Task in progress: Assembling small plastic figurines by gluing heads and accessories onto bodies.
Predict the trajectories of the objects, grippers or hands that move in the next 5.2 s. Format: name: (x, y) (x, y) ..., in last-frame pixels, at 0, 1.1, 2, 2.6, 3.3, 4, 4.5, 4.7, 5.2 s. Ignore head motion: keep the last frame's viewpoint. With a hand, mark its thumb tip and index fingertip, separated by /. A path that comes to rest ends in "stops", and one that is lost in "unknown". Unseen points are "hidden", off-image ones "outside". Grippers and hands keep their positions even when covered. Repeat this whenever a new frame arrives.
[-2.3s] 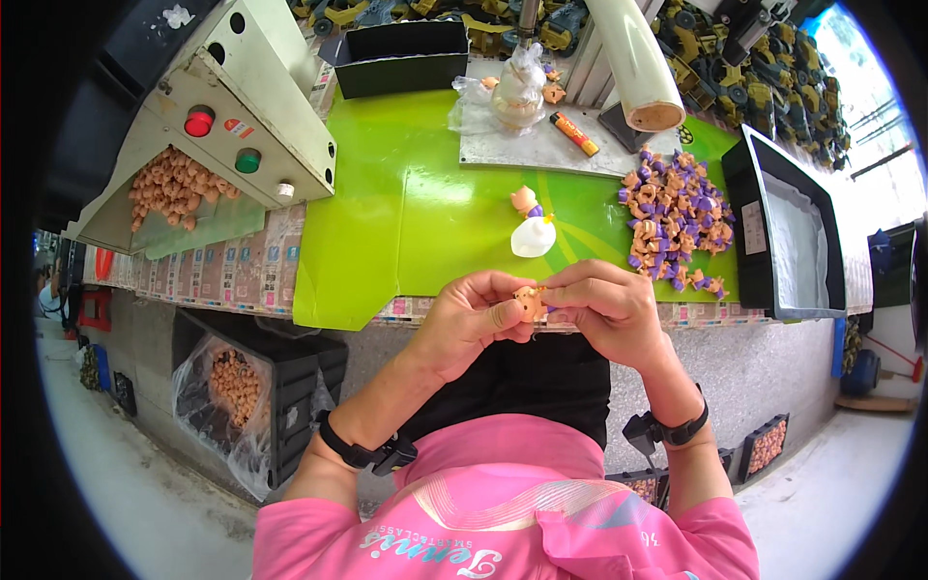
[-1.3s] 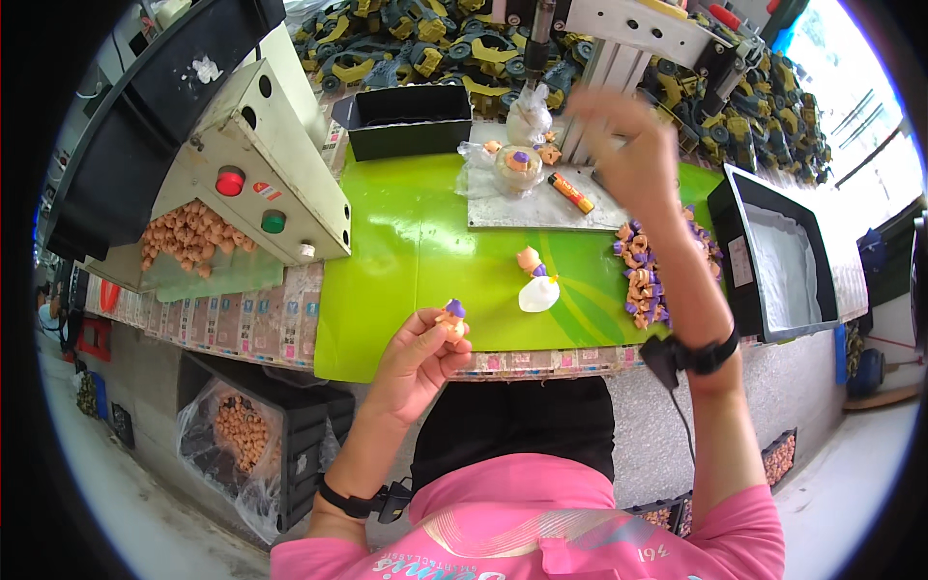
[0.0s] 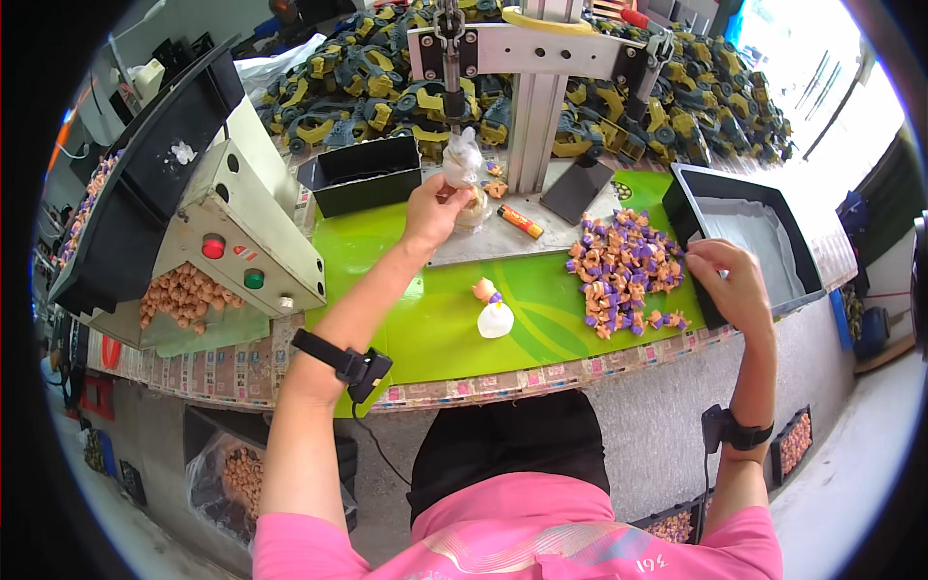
white glue bottle with yellow nozzle: (496, 320) (496, 320) (496, 320) (496, 320) (496, 320) (497, 319) (531, 339) (544, 347) (567, 343)
white tubular press lever: hidden outside (510, 140) stops
peach figurine head: hidden hidden hidden hidden hidden (394, 314) (450, 342) (462, 346) (457, 348)
left hand: (469, 194)/(467, 192) (472, 203)/(465, 194) (217, 305)/(174, 306) (215, 305)/(201, 300) (306, 322)/(299, 323) (422, 305)/(405, 302) (436, 327)/(462, 331) (448, 333)/(467, 329) (436, 335)/(452, 328)
right hand: (696, 260)/(696, 253) outside (642, 296)/(638, 275) (596, 299)/(592, 277) (582, 324)/(578, 311) (501, 337)/(512, 289) (522, 349)/(531, 313) (530, 371)/(540, 325) (549, 361)/(579, 328)

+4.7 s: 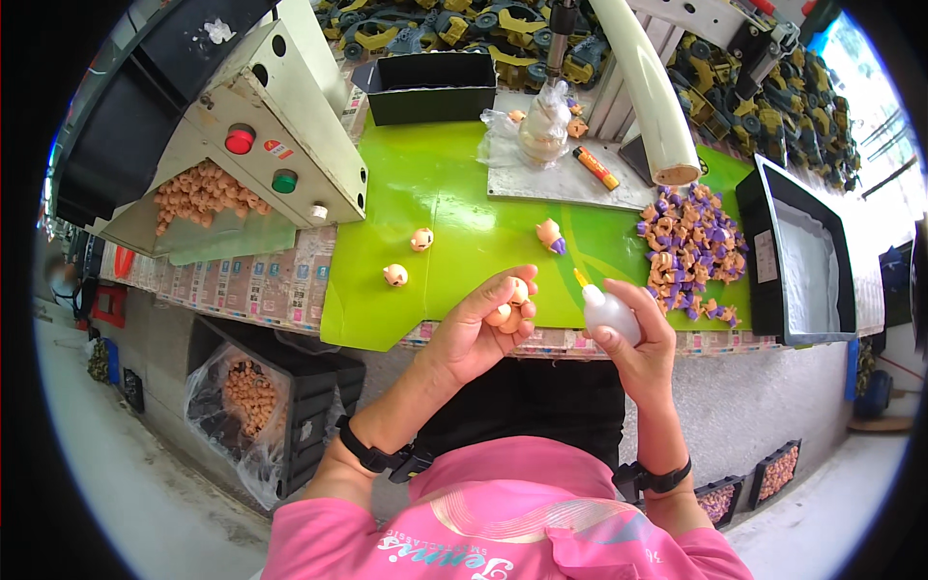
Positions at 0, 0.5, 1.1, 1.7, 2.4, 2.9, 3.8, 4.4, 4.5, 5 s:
white glue bottle with yellow nozzle: (609, 313) (638, 316) (615, 318) (609, 316) (613, 322) (609, 320) (600, 290) (577, 271) stops
peach figurine head: (515, 291) (508, 292) (528, 297) (532, 296) (528, 295) (531, 296) (517, 290) (504, 293) (510, 301) (519, 311)
peach figurine head: (497, 313) (486, 315) hidden hidden hidden hidden (491, 325) (479, 325) (484, 331) (493, 345)
peach figurine head: (509, 322) (499, 325) hidden hidden hidden hidden hidden (490, 339) (497, 344) hidden
left hand: (503, 274)/(523, 273) (488, 274)/(506, 269) (522, 309)/(528, 280) (527, 304)/(531, 281) (526, 304)/(526, 283) (525, 304)/(528, 284) (509, 301)/(510, 276) (487, 305)/(500, 277) (492, 309)/(507, 283) (505, 321)/(524, 294)
right hand: (585, 335)/(605, 287) (612, 330)/(647, 301) (595, 329)/(619, 305) (588, 328)/(614, 304) (589, 334)/(621, 307) (585, 332)/(617, 306) (582, 297)/(607, 273) (657, 240)/(660, 220) (648, 234)/(648, 221) (637, 249)/(638, 233)

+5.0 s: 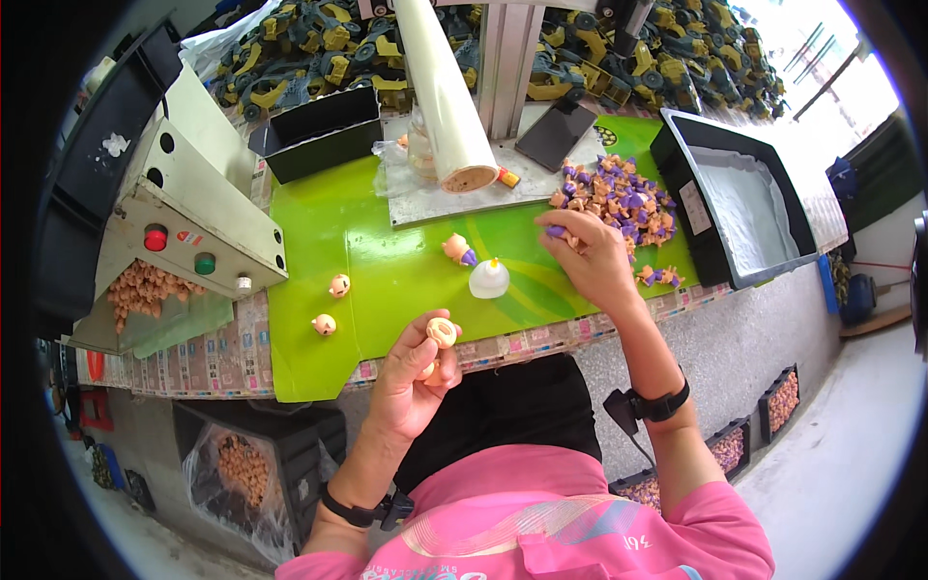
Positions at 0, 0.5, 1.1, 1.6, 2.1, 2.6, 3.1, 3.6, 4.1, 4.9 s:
white tubular press lever: (445, 90) (445, 90) (445, 90) (445, 90) (446, 42) hidden hidden hidden hidden hidden
peach and purple figurine: hidden hidden hidden hidden hidden (409, 152) (438, 152) hidden hidden hidden
peach figurine head: (441, 332) (469, 332) (477, 342) (485, 345) (405, 327) (371, 332) (370, 325) (341, 274) (372, 231) (432, 151)
peach figurine head: (425, 370) (430, 366) (437, 362) (443, 355) (385, 361) hidden hidden hidden hidden hidden
purple and peach figurine body: (558, 232) (547, 284) (504, 334) (508, 338) (396, 311) (357, 321) (351, 316) (323, 265) (356, 216) hidden
left hand: (428, 344)/(443, 314) (459, 345)/(469, 314) (474, 355)/(478, 324) (479, 355)/(484, 338) (393, 332)/(403, 314) (362, 339)/(376, 322) (358, 333)/(369, 310) (332, 280)/(341, 263) (362, 230)/(372, 218) (438, 152)/(429, 141)
right hand: (549, 239)/(547, 223) (542, 294)/(538, 270) (503, 350)/(501, 320) (503, 357)/(503, 330) (432, 85)/(403, 30) (464, 78)/(453, 61) (454, 190)/(441, 177) (702, 216)/(704, 197) (631, 162)/(630, 162) (716, 225)/(722, 203)

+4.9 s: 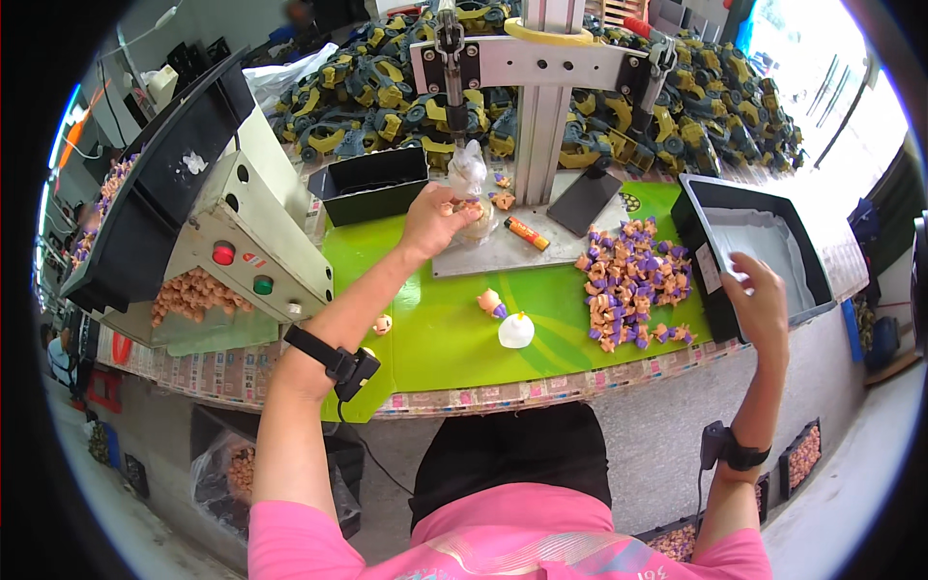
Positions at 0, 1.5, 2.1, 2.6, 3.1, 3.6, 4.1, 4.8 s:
white glue bottle with yellow nozzle: (516, 331) (516, 331) (536, 358) (559, 362) (550, 366) (555, 375) (535, 337) (509, 335)
peach figurine head: hidden (409, 269) (463, 359) (486, 359) (487, 359) (486, 361) (483, 358) (477, 361)
peach figurine head: hidden (410, 288) (452, 377) hidden hidden hidden hidden hidden
left hand: (477, 214)/(469, 203) (398, 260)/(420, 252) (443, 353)/(457, 347) (473, 366)/(486, 345) (478, 366)/(488, 345) (479, 369)/(485, 348) (479, 376)/(479, 345) (470, 377)/(470, 346)
right hand: (724, 282)/(731, 260) (513, 313)/(547, 242) (526, 367)/(538, 330) (549, 373)/(571, 343) (536, 378)/(561, 348) (543, 383)/(567, 357) (526, 349)/(540, 323) (586, 266)/(584, 262)

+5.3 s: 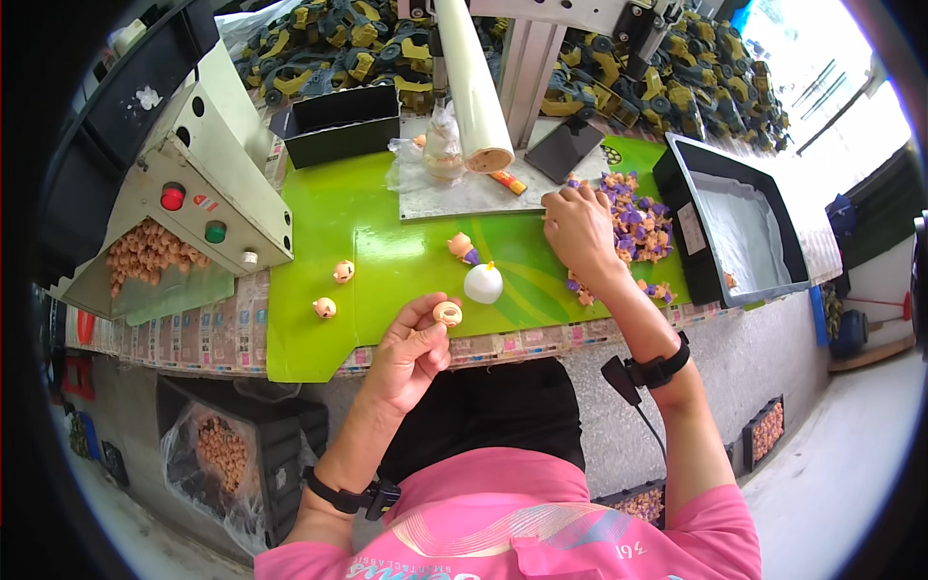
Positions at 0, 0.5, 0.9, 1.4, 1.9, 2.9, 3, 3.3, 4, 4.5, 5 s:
white tubular press lever: (473, 81) (473, 81) (473, 81) (473, 81) (480, 68) hidden hidden hidden hidden hidden outside
peach figurine head: (447, 313) (458, 321) (470, 333) (478, 336) (432, 298) (390, 300) (387, 301) (366, 275) (435, 151) (446, 155) hidden
peach figurine head: hidden (421, 341) (431, 349) (439, 350) hidden hidden hidden hidden hidden hidden hidden
purple and peach figurine body: hidden hidden hidden hidden hidden (468, 164) (511, 163) hidden hidden hidden hidden
purple and peach figurine body: hidden (502, 316) (492, 334) (495, 337) (435, 278) (385, 283) (383, 281) (359, 258) (413, 181) (444, 143) hidden
left hand: (438, 329)/(442, 297) (448, 330)/(459, 302) (467, 343)/(475, 314) (478, 344)/(480, 321) (401, 308)/(408, 295) (385, 304)/(398, 285) (376, 307)/(389, 288) (351, 276)/(366, 260) (441, 153)/(433, 147) (451, 155)/(441, 145) (431, 173)/(422, 159)
right hand: (557, 219)/(555, 209) (516, 317)/(497, 303) (503, 337)/(497, 321) (504, 331)/(493, 320) (434, 132)/(419, 96) (492, 187)/(478, 171) (512, 189)/(501, 171) (717, 259)/(718, 276) (641, 268)/(638, 250) outside outside

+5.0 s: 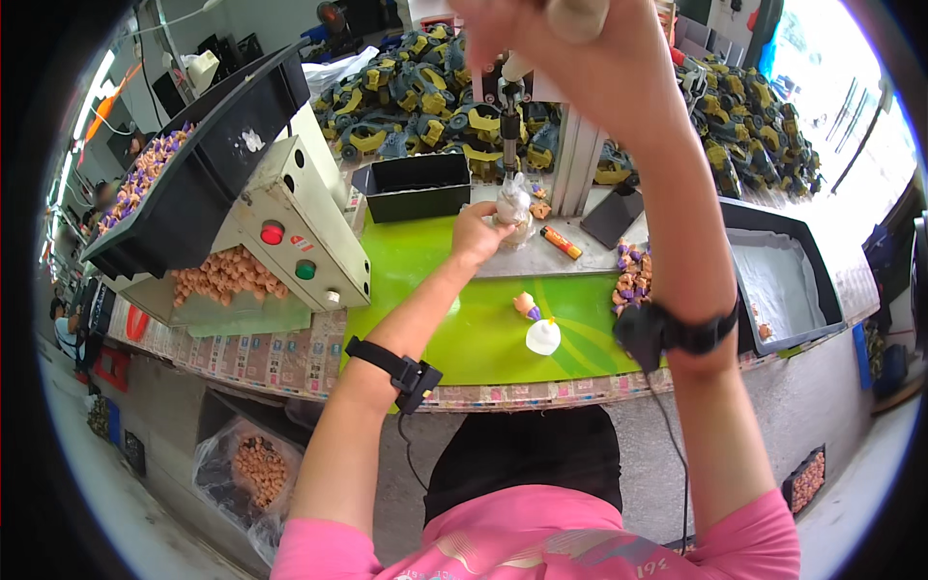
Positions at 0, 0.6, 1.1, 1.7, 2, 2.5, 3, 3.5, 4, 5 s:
white glue bottle with yellow nozzle: (544, 336) (544, 336) (594, 353) (595, 371) (594, 370) (599, 376) (554, 332) stops
white tubular press lever: (558, 29) (608, 172) stops
peach figurine head: hidden (492, 327) (515, 358) (529, 360) (530, 360) (523, 359) (512, 363) (515, 362) (544, 365) (551, 361)
left hand: (515, 229)/(507, 215) (488, 322)/(509, 315) (511, 359)/(521, 340) (529, 369)/(532, 348) (530, 371)/(533, 348) (529, 372)/(527, 348) (518, 379)/(512, 350) (519, 376)/(514, 348) (545, 375)/(548, 350) (552, 366)/(552, 358)
right hand: (456, 50)/(467, 15) (568, 348)/(591, 302) (580, 364)/(594, 334) (577, 383)/(599, 357) (576, 380)/(597, 357) (580, 385)/(603, 363) (555, 348)/(568, 319) (647, 319)/(644, 300) (586, 363)/(586, 348) (583, 332)/(575, 318)

